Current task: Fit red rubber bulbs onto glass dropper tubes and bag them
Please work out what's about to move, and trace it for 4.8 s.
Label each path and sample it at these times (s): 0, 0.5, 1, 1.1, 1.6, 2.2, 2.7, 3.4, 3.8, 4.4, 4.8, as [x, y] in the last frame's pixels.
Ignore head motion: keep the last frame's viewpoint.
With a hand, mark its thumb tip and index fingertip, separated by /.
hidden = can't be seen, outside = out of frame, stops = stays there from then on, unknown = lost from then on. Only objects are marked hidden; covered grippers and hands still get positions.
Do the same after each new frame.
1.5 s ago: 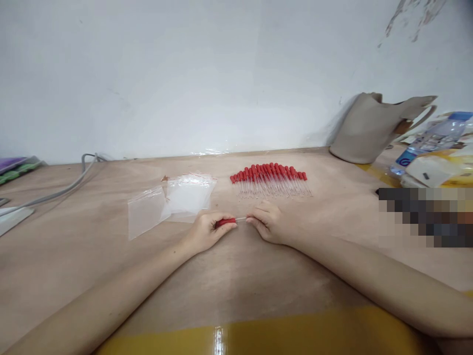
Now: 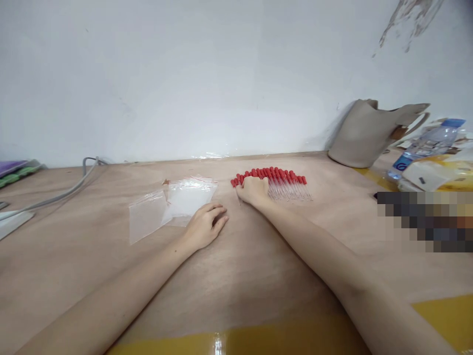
clear zip bag: hidden hidden [189, 197] [189, 198] [189, 199] [234, 241] [233, 237] [235, 233] [236, 234] [237, 234] [242, 230]
glass dropper with red bulb: hidden hidden hidden hidden hidden hidden hidden hidden [252, 183] [261, 182] [264, 215]
left hand: [227, 217]/[229, 211] [221, 217]/[219, 208] [208, 206]/[203, 199] [203, 203]/[195, 196] [195, 200]/[197, 204] [227, 251]/[240, 231] [221, 248]/[237, 230] [223, 249]/[233, 219] [225, 250]/[234, 223] [224, 248]/[231, 227] [229, 248]/[235, 223]
right hand: [240, 185]/[244, 189] [241, 206]/[242, 207] [262, 229]/[250, 216] [261, 228]/[250, 216] [261, 228]/[251, 217] [263, 231]/[251, 223] [264, 252]/[247, 236] [266, 241]/[255, 231] [246, 173]/[247, 172] [263, 160]/[263, 165] [276, 203]/[278, 202]

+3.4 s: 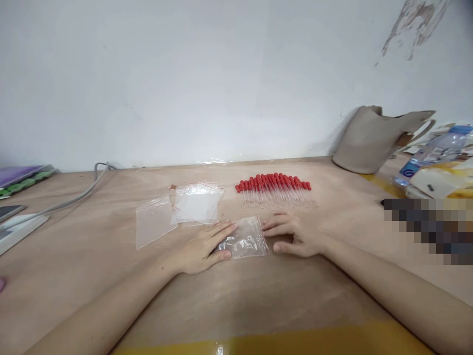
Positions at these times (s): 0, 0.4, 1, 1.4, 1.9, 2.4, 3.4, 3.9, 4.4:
clear zip bag: [241, 239] [242, 240] [242, 240] [247, 236] [246, 236] [248, 233] [249, 233] stops
glass dropper with red bulb: hidden [257, 188] [265, 188] [270, 221] [253, 239] [250, 241] [248, 246] stops
left hand: [229, 255]/[238, 225] [231, 255]/[239, 229] [230, 254]/[236, 233] [234, 254]/[240, 229] [238, 255]/[241, 226] [231, 248]/[237, 240] [233, 249]/[236, 222] [234, 250]/[240, 228] [233, 250]/[238, 227]
right hand: [272, 247]/[261, 236] [251, 179]/[251, 178] [268, 166]/[268, 171] [281, 209]/[283, 208] [270, 240]/[271, 234] [270, 233]/[273, 242] [271, 230]/[270, 236] [270, 212]/[272, 215] [256, 175]/[260, 176]

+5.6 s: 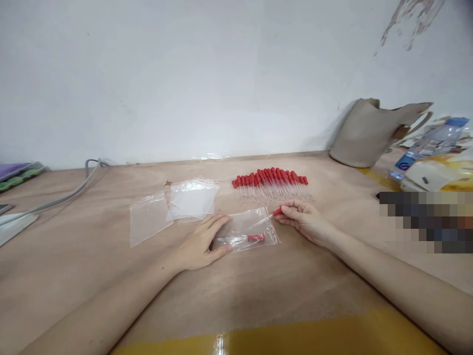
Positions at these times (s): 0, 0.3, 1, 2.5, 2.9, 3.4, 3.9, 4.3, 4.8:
glass dropper with red bulb: [268, 218] [266, 227] [248, 236] [245, 231] stops
glass dropper with red bulb: hidden hidden hidden [280, 205] [262, 217] [244, 227] stops
glass dropper with red bulb: hidden hidden hidden hidden hidden hidden hidden [248, 186] [277, 182]
right hand: [282, 208]/[283, 209] [277, 230]/[274, 223] [266, 229]/[266, 240] [289, 191]/[293, 192] [272, 215]/[275, 211] [263, 225]/[262, 224] [259, 183]/[257, 184] [244, 177]/[245, 179] [285, 164]/[288, 165]

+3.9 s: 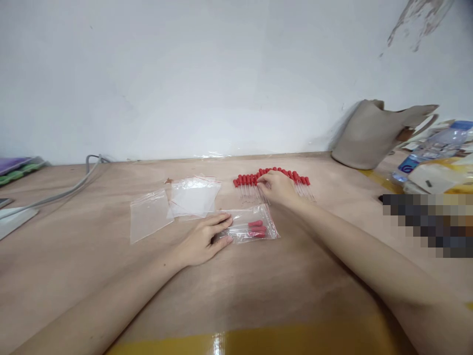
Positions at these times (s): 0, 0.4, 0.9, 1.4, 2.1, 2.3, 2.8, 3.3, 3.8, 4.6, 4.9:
glass dropper with red bulb: hidden [249, 185] [279, 182] [263, 210] [245, 219] stops
glass dropper with red bulb: hidden hidden hidden hidden hidden hidden [262, 181] [286, 176] [282, 198] [247, 216] [242, 217]
right hand: [261, 183]/[258, 183] [246, 176]/[246, 178] [288, 164]/[291, 165] [275, 201]/[280, 200] [263, 215]/[262, 220] [271, 204]/[269, 206] [260, 169]/[259, 171] [291, 159]/[291, 161] [295, 190]/[296, 190] [259, 211]/[260, 211] [258, 212]/[261, 214]

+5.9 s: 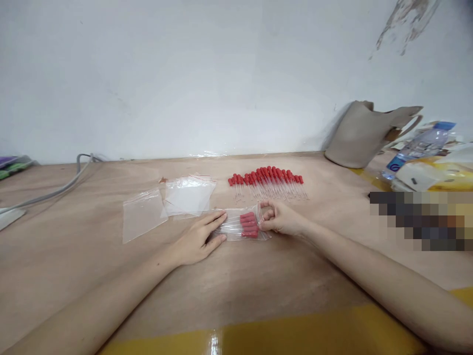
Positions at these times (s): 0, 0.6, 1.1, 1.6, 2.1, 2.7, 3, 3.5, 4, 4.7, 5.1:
clear zip bag: [242, 224] [253, 210] [218, 191] [212, 190] stops
glass dropper with red bulb: [238, 235] [252, 218] hidden hidden hidden hidden hidden hidden hidden hidden hidden
glass dropper with red bulb: [239, 230] [251, 214] hidden hidden hidden hidden hidden hidden hidden hidden hidden
glass dropper with red bulb: [237, 225] [250, 210] hidden hidden hidden hidden hidden hidden hidden hidden hidden
glass dropper with red bulb: [236, 221] [249, 207] hidden hidden hidden hidden hidden hidden hidden hidden hidden
glass dropper with red bulb: [236, 217] [248, 203] hidden hidden hidden hidden hidden hidden hidden hidden hidden
clear zip bag: [187, 196] [186, 196] [180, 196] [171, 178] [236, 233] [239, 231] [238, 230] [239, 230] [239, 226] [241, 228] [243, 225]
glass dropper with red bulb: hidden hidden hidden hidden hidden [268, 198] [271, 202] [271, 206] [256, 222] [243, 233] [243, 238]
left hand: [224, 236]/[229, 215] [199, 205]/[198, 192] [186, 202]/[185, 206] [160, 185]/[164, 174] [223, 252]/[236, 234] [225, 248]/[240, 234] [226, 247]/[241, 233] [226, 247]/[241, 233] [227, 245]/[240, 223] [231, 246]/[236, 228] [229, 242]/[225, 239]
right hand: [257, 229]/[254, 210] [268, 198]/[266, 198] [221, 185]/[223, 181] [232, 201]/[233, 203] [239, 185]/[242, 183] [265, 188]/[272, 176] [265, 203]/[279, 183] [269, 203]/[276, 188] [269, 223]/[270, 217] [258, 228]/[258, 236] [256, 225]/[264, 222]

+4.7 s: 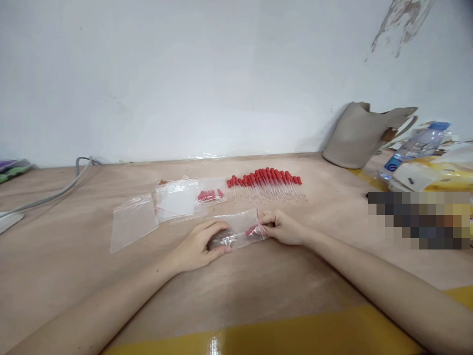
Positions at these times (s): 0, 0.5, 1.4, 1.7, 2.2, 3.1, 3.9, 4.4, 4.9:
glass dropper with red bulb: hidden hidden [257, 186] [275, 193] [269, 213] [244, 234] stops
glass dropper with red bulb: hidden hidden hidden hidden hidden hidden [266, 179] [280, 198] [261, 217]
left hand: [230, 248]/[234, 230] [228, 244]/[224, 241] [225, 246]/[236, 234] [224, 249]/[237, 232] [225, 246]/[236, 227] [225, 248]/[237, 228] unknown
right hand: [256, 229]/[257, 237] [255, 226]/[263, 224] [256, 182]/[257, 180] [267, 184]/[271, 173] [274, 203]/[276, 196] [266, 224]/[260, 222] [262, 169]/[262, 169] [282, 180]/[287, 182] [270, 214]/[272, 209]

